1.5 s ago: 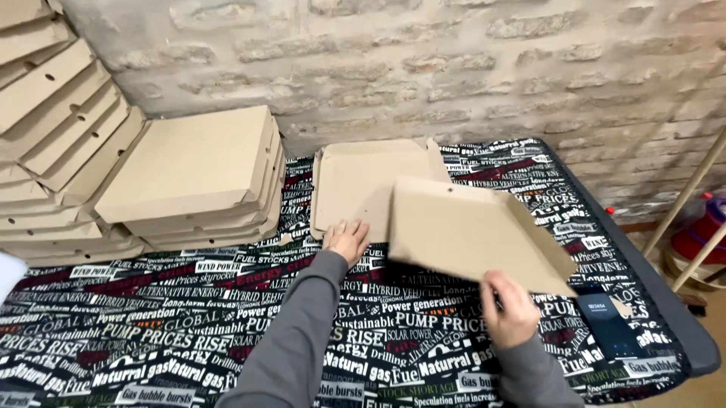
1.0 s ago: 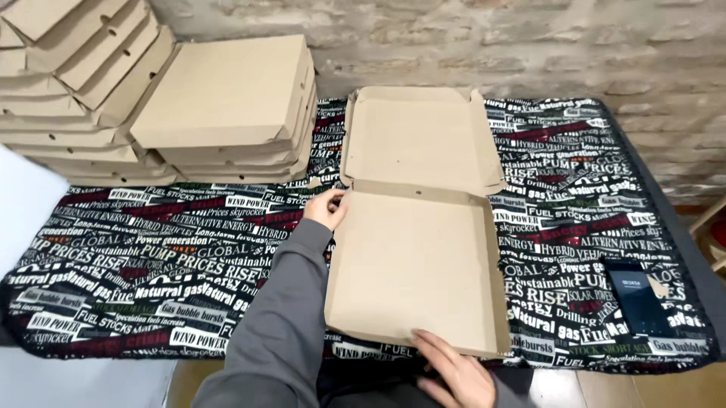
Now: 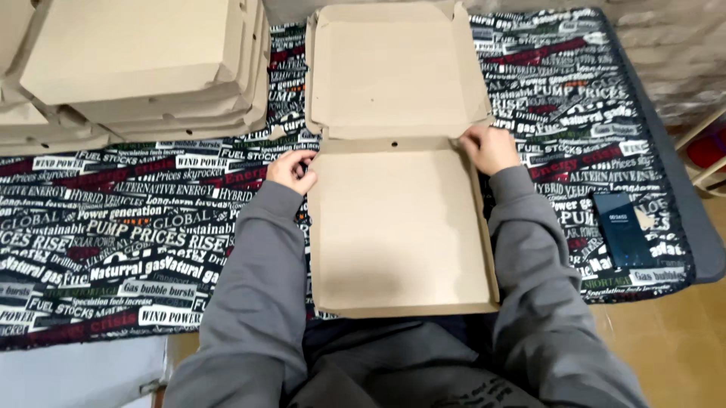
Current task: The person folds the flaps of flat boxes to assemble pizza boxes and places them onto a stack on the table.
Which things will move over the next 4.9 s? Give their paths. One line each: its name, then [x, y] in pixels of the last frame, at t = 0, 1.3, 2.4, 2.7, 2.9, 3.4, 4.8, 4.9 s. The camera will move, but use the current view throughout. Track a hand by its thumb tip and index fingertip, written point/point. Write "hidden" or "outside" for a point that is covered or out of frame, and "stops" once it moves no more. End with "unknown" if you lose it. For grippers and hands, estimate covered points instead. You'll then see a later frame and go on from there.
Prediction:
cardboard pizza box lid: [400, 224] [393, 217] [406, 175] [410, 76] [405, 58] [393, 49] stops
cardboard pizza box lid: [136, 40] [136, 40] [136, 40] [136, 40] [136, 40] [136, 40] [399, 223] [403, 224]
left hand: [311, 172]/[314, 154] [322, 311]/[329, 303] [330, 256]/[337, 251] [332, 162]/[342, 154] [345, 125]/[351, 115] [271, 73]/[270, 53] unknown
right hand: [463, 139]/[463, 135] [481, 135]/[485, 132] [510, 114]/[495, 107] [524, 107]/[504, 107] [497, 114]/[491, 114] [470, 134]/[470, 127] [471, 202]/[464, 188] [472, 206]/[470, 190]

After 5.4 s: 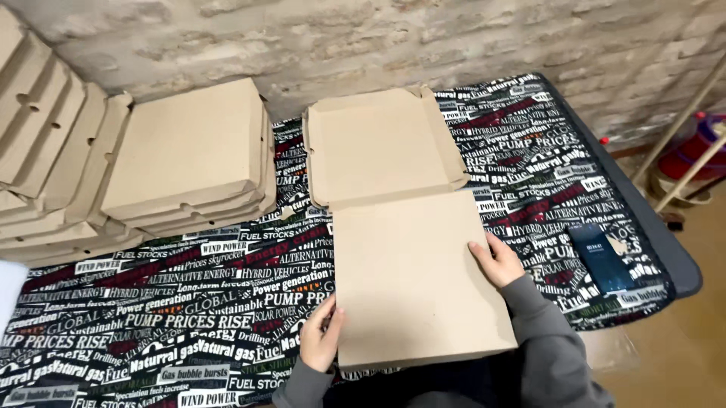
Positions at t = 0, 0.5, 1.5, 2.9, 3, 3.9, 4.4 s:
cardboard pizza box lid: [417, 278] [443, 233] [552, 164] stops
cardboard pizza box base: hidden [437, 344] [416, 278] [416, 281] [415, 280] [410, 280] [402, 218]
left hand: [340, 310]/[337, 292] [332, 300]/[321, 270] [335, 239]/[335, 231] [369, 380]/[372, 373] [368, 383]/[373, 374] [361, 362]/[369, 360] [346, 279]/[355, 273]
right hand: [473, 243]/[473, 233] [523, 233]/[522, 201] [477, 187]/[475, 176] [511, 332]/[513, 306] [502, 340]/[506, 310] [506, 333]/[505, 326] [488, 257]/[493, 250]

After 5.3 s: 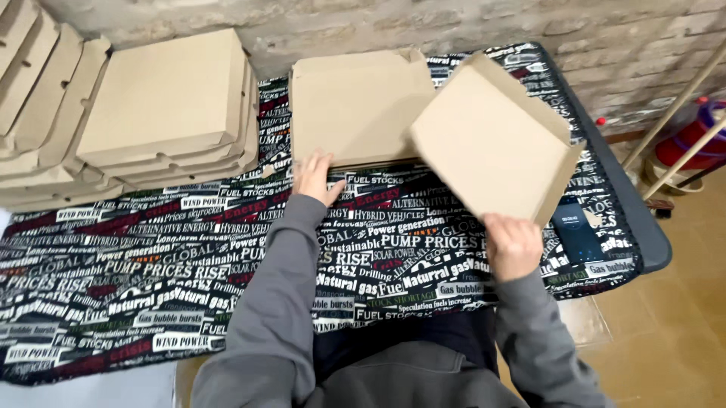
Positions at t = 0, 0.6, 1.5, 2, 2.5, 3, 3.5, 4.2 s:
cardboard pizza box lid: [497, 142] [376, 226] [374, 247] [376, 252] [381, 258] [386, 262] [382, 278] [377, 249]
left hand: [347, 184]/[332, 155] [318, 297]/[301, 273] [286, 235]/[287, 224] [305, 197]/[307, 187] [288, 202]/[298, 200] [306, 253]/[309, 249] [296, 298]/[300, 291] [281, 290]/[290, 280]
right hand: [493, 225]/[485, 218] [416, 302]/[410, 298] [429, 319]/[422, 316] [432, 323]/[425, 319] [463, 302]/[458, 298] [502, 238]/[502, 228] [470, 222]/[470, 220] [477, 233]/[480, 219]

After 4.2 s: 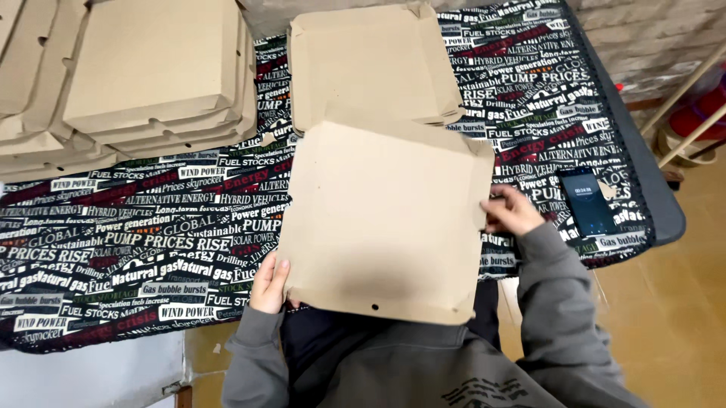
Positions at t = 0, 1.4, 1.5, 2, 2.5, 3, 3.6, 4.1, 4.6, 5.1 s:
cardboard pizza box lid: [388, 221] [362, 76] stops
cardboard pizza box lid: [153, 62] [128, 50] [134, 52] [289, 119] [391, 211] [384, 206] [402, 174] [550, 22] [530, 81] [531, 89]
cardboard pizza box base: hidden hidden hidden hidden hidden hidden [358, 286] [384, 215] stops
left hand: [285, 261]/[293, 251] [234, 105]/[213, 74] [234, 106]/[220, 76] [357, 183]/[360, 170] [471, 303]/[486, 276] [322, 245]/[303, 225] [310, 247]/[288, 207] [314, 177]/[299, 160] [311, 241]/[301, 222] [308, 286]/[296, 272]
right hand: [485, 204]/[489, 190] [472, 202]/[472, 192] [471, 203]/[471, 192] [475, 198]/[473, 187] [464, 217]/[465, 194] [450, 200]/[445, 185] [473, 203]/[476, 173] [561, 101]/[567, 82] [494, 136]/[496, 106] [474, 254]/[477, 246]

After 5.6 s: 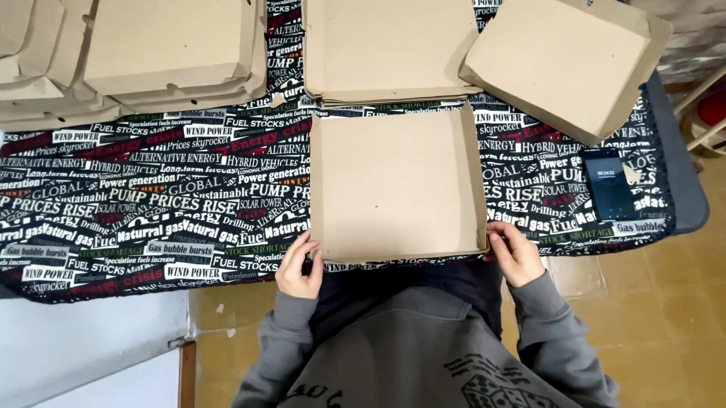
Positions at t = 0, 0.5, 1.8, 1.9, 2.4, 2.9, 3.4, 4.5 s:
cardboard pizza box lid: [564, 62] [564, 62] [564, 62] [564, 62] [578, 48] [587, 75] [454, 190] [436, 217]
cardboard pizza box base: [397, 184] [398, 197] [368, 171] [371, 164] [378, 78] [394, 31] [414, 23] [414, 25]
left hand: [318, 251]/[318, 244] [315, 257]/[310, 246] [306, 237]/[308, 239] [304, 224]/[306, 224] [307, 128]/[305, 127] [340, 66]/[322, 65] [361, 91]/[350, 80] [355, 81]/[354, 76]
right hand: [488, 240]/[484, 230] [485, 262]/[489, 226] [474, 242]/[486, 215] [487, 223]/[501, 196] [559, 110]/[563, 107] [584, 168]/[588, 161] [483, 267]/[482, 256] [475, 293]/[473, 283]

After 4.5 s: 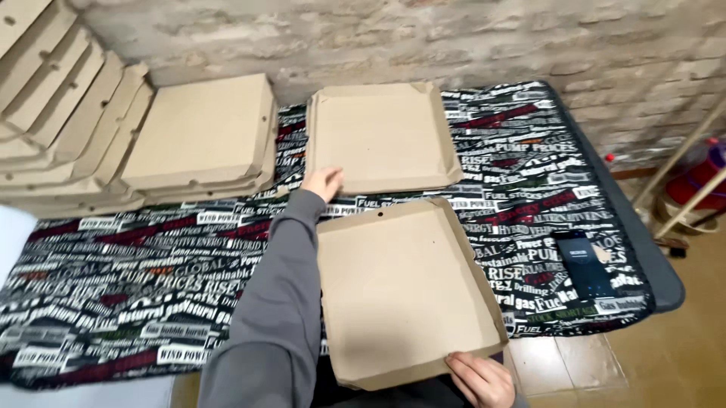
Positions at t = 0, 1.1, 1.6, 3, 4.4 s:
cardboard pizza box lid: [406, 292] [378, 276] [372, 273] [366, 270] [369, 289]
cardboard pizza box base: [382, 138] [368, 145] stops
left hand: [339, 177]/[340, 172] [310, 225]/[312, 214] [308, 213]/[310, 203] [306, 357]/[292, 328] [297, 362]/[301, 358]
right hand: [452, 370]/[449, 359] [434, 197]/[433, 194] [433, 201]/[431, 198] [465, 330]/[456, 318] [465, 340]/[467, 328]

